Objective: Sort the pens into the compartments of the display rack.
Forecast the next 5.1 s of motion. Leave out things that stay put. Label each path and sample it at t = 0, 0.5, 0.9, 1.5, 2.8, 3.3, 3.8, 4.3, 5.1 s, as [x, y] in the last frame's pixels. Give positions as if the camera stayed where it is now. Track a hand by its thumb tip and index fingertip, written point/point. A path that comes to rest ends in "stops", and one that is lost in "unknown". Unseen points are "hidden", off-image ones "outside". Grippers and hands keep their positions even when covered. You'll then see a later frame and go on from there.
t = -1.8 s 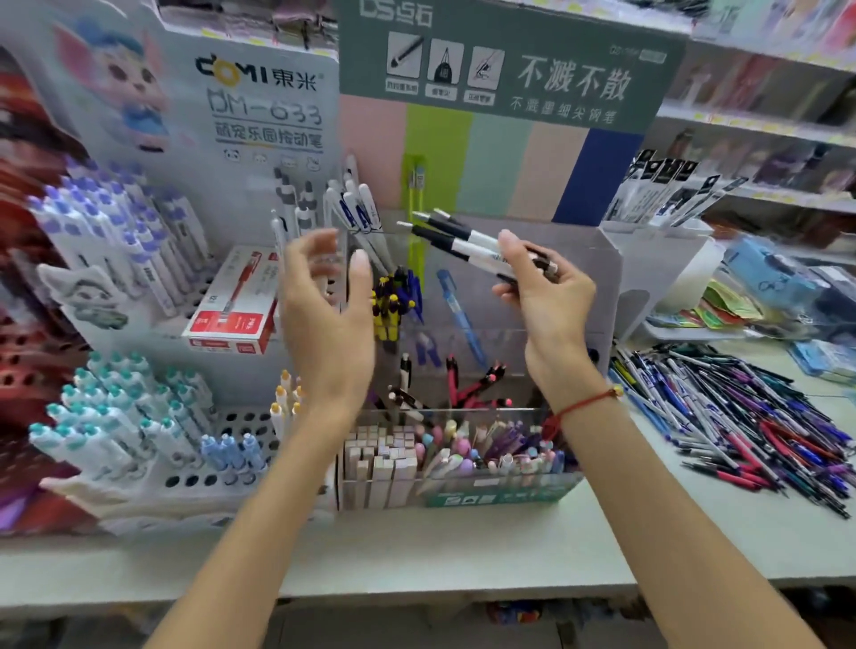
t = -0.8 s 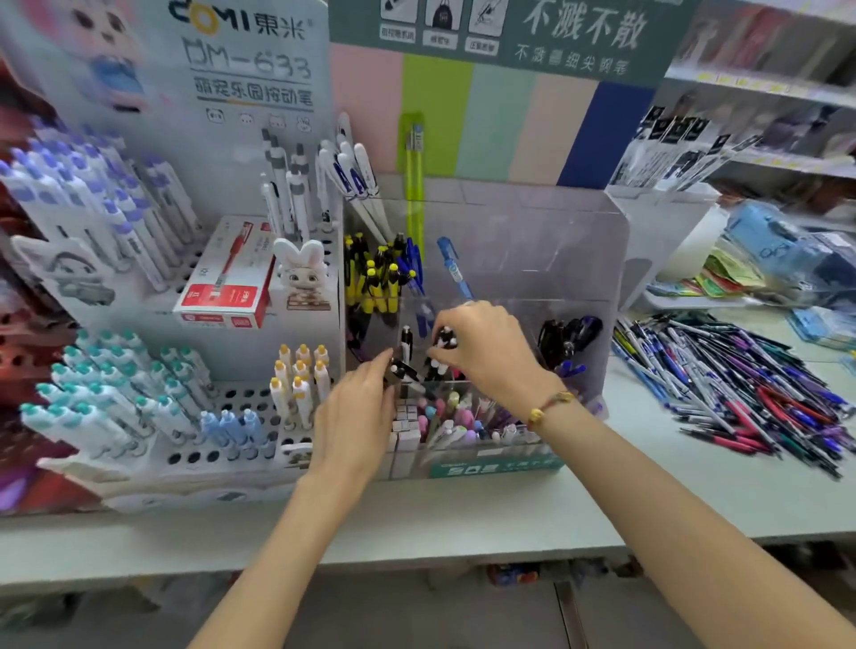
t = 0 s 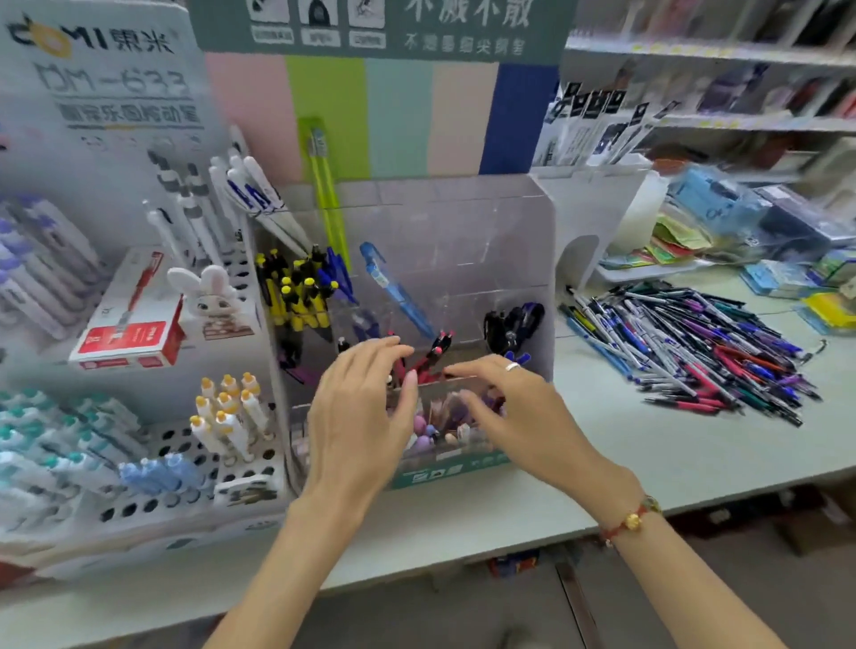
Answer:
light blue pen: hidden hidden hidden hidden hidden [602, 347] [634, 339] [653, 325] [409, 347]
white pen with blue markings: hidden hidden hidden hidden [616, 409] [624, 404] [670, 395] [690, 428] [460, 387]
pair of white pens with blue markings: hidden hidden hidden hidden [590, 321] [579, 314] [603, 308] [597, 261] [336, 322]
yellow-and-black pen: hidden hidden hidden hidden [595, 321] [602, 313] [611, 303] [617, 267] hidden
left hand: [413, 372]/[412, 346] [649, 344]/[647, 326] [614, 352]/[588, 357] [616, 336]/[574, 326] [611, 332]/[617, 339] [605, 318]/[614, 329] [631, 308]/[642, 322] [653, 277]/[653, 277] [365, 326]/[385, 345]
right hand: [467, 391]/[449, 367] [712, 378]/[694, 371] [666, 383]/[659, 362] [662, 382]/[655, 357] [635, 343]/[624, 334] [647, 378]/[630, 372] [670, 381]/[659, 384] [704, 428]/[667, 407] [471, 376]/[451, 403]

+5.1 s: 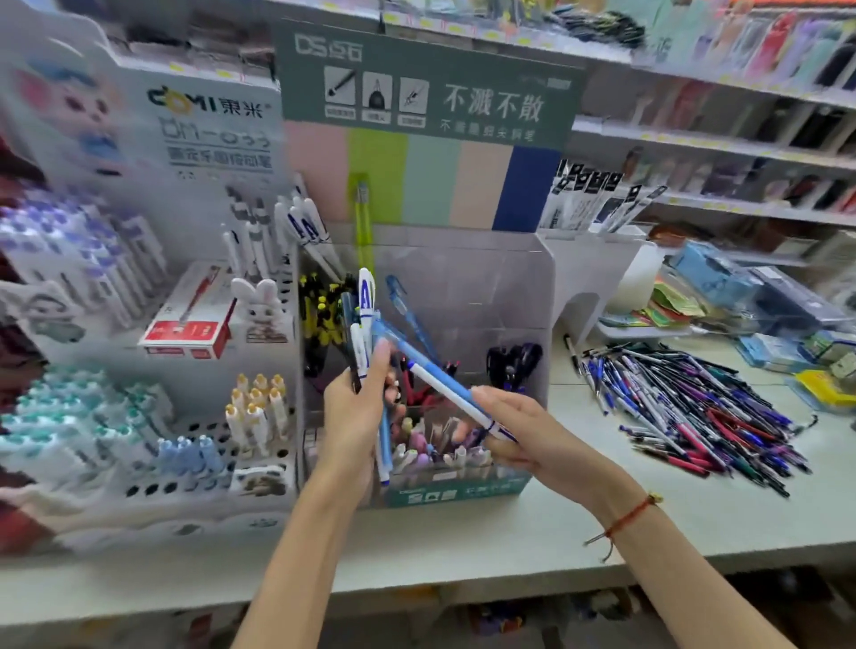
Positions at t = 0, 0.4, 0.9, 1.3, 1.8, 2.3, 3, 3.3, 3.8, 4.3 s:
light blue pen: [421, 364] [402, 379] [459, 283] [414, 312] [414, 312] hidden hidden hidden hidden hidden
white pen with blue markings: [461, 404] [481, 340] [469, 256] [428, 292] [376, 223] [344, 238] [344, 238] [344, 238] [344, 238] hidden
pair of white pens with blue markings: [364, 335] [338, 316] [336, 318] [312, 328] [305, 309] [316, 322] [409, 344] [419, 339] [385, 308] [360, 186]
yellow-and-black pen: hidden hidden hidden hidden hidden hidden [390, 337] [396, 348] [342, 303] hidden
light blue pen: [385, 435] [360, 412] [355, 412] [332, 422] [327, 404] [333, 402] [390, 416] [379, 427] [344, 347] [305, 351]
dark teal pen: hidden hidden hidden hidden [287, 308] [302, 300] [380, 335] [388, 336] [328, 303] [274, 295]
left hand: [388, 340]/[402, 359] [369, 319]/[379, 334] [353, 324]/[367, 328] [330, 334]/[344, 333] [324, 317]/[335, 322] [338, 326]/[350, 325] [409, 347]/[421, 351] [421, 356]/[425, 355] [344, 311]/[370, 321] [291, 308]/[322, 307]
right hand: [472, 393]/[452, 416] [467, 364]/[456, 361] [457, 267]/[454, 273] [420, 306]/[432, 291] [360, 205]/[374, 197] [334, 217]/[343, 198] [414, 315]/[423, 303] [418, 316]/[423, 296] [390, 271]/[387, 281] [357, 149]/[377, 150]

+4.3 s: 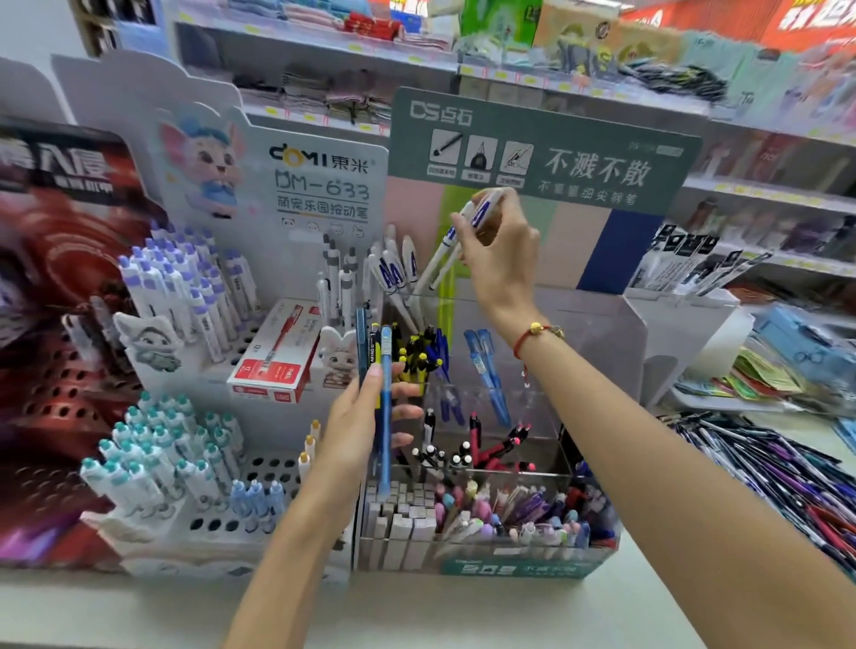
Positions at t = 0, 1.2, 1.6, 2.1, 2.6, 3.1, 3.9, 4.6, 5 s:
pair of white pens with blue markings: [455, 244] [434, 284] stops
yellow-and-black pen: hidden [476, 310] [421, 346] hidden hidden hidden hidden hidden hidden
light blue pen: [387, 408] [392, 389] [387, 396] [390, 421] [578, 329] [492, 374] hidden hidden hidden
dark teal pen: [362, 348] [376, 370] [369, 379] [382, 375] [404, 380] [394, 405] [626, 392] [598, 352] [545, 387]
left hand: [378, 363]/[407, 363] [389, 387]/[407, 396] [379, 401]/[401, 395] [394, 397]/[413, 389] [414, 404]/[432, 392] [394, 415]/[417, 396] [494, 393]/[503, 354] [471, 402]/[474, 341] [483, 391]/[481, 330]
right hand: [456, 208]/[475, 209] [512, 290]/[508, 288] [426, 326]/[434, 306] [420, 362]/[412, 348] [614, 312]/[623, 301] [495, 363]/[491, 351] [664, 386]/[675, 379] [612, 328]/[627, 304] [538, 382]/[545, 362]

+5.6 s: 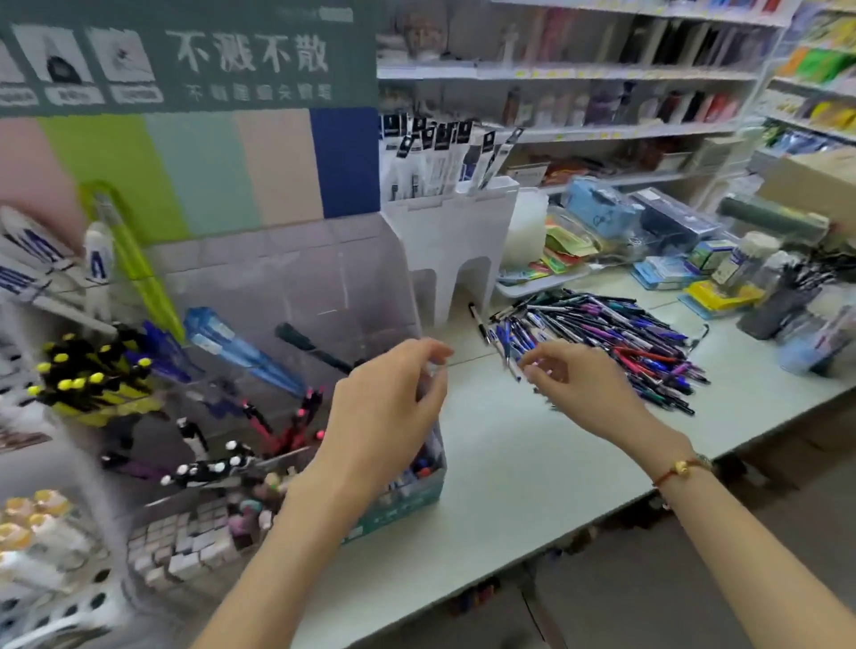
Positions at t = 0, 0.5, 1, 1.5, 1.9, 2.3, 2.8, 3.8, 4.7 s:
pink-and-black pen: hidden hidden hidden hidden hidden [602, 399] [606, 396] [570, 392] [558, 397]
pair of white pens with blue markings: hidden hidden hidden [539, 395] [526, 397] [533, 396] [519, 397] [554, 360] [530, 341]
left hand: [451, 364]/[462, 345] [537, 394]/[541, 384] [579, 408]/[555, 385] [512, 396]/[509, 394] [503, 397]/[501, 399] [524, 408]/[503, 398] [525, 402]/[524, 419] [570, 366]/[568, 358] [564, 365]/[568, 356]
right hand: [530, 369]/[521, 368] [607, 394]/[605, 378] [605, 408]/[610, 391] [610, 410]/[598, 399] [617, 400]/[589, 390] [593, 387]/[581, 394] [591, 378]/[588, 380] [558, 368]/[542, 364] [551, 341]/[521, 360]

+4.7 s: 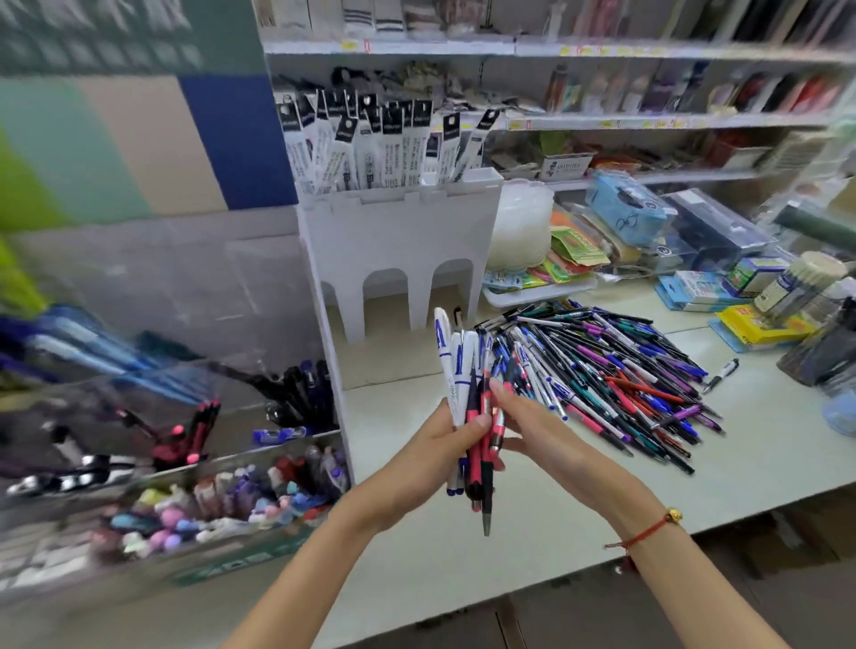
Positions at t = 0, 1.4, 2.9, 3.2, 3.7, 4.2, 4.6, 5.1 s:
pink-and-black pen: hidden [36, 502] outside [40, 501] [129, 448] hidden hidden hidden
pink-and-black pen: [479, 448] [49, 542] outside [7, 551] outside outside [0, 501] [136, 422]
pair of white pens with blue markings: [455, 375] outside outside outside outside outside outside outside
left hand: [489, 410]/[500, 398] [24, 501]/[62, 479] outside [16, 512]/[46, 476] outside outside outside/[9, 471] outside
right hand: [484, 378]/[448, 395] [18, 552]/[5, 516] [134, 434]/[143, 412] [34, 422]/[38, 437] [131, 423]/[145, 403] outside [36, 539]/[36, 490] [157, 412]/[159, 416]

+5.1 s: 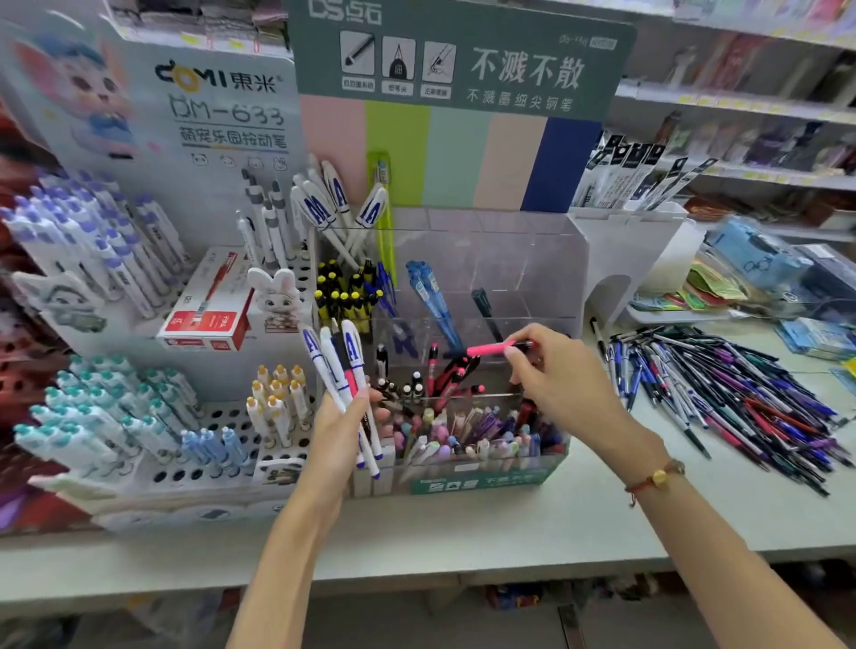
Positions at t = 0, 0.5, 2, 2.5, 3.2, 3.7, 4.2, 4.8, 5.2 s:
pink-and-black pen: [487, 351] [447, 372] hidden hidden hidden hidden hidden hidden hidden
pair of white pens with blue markings: [338, 381] [362, 371] [428, 158] [333, 177] [332, 206] hidden hidden hidden hidden
pair of white pens with blue markings: hidden hidden [288, 302] [271, 304] [300, 323] [324, 323] [399, 195] [348, 167] [336, 203]
pink-and-black pen: [348, 375] [371, 374] [312, 327] [295, 325] [317, 346] [336, 317] [256, 333] [248, 324] [267, 327]
left hand: [364, 382]/[377, 380] [379, 388]/[390, 376] [313, 328]/[331, 327] [296, 325]/[320, 321] [325, 341]/[356, 340] [338, 317]/[370, 326] [250, 321]/[287, 324] [246, 323]/[268, 308] [267, 330]/[288, 317]
right hand: [507, 346]/[503, 349] [445, 367]/[463, 363] [452, 120]/[456, 136] [316, 150]/[332, 151] [342, 286]/[316, 278] [319, 255]/[304, 267] [442, 149]/[433, 151] [335, 145]/[342, 126] [342, 169]/[361, 193]

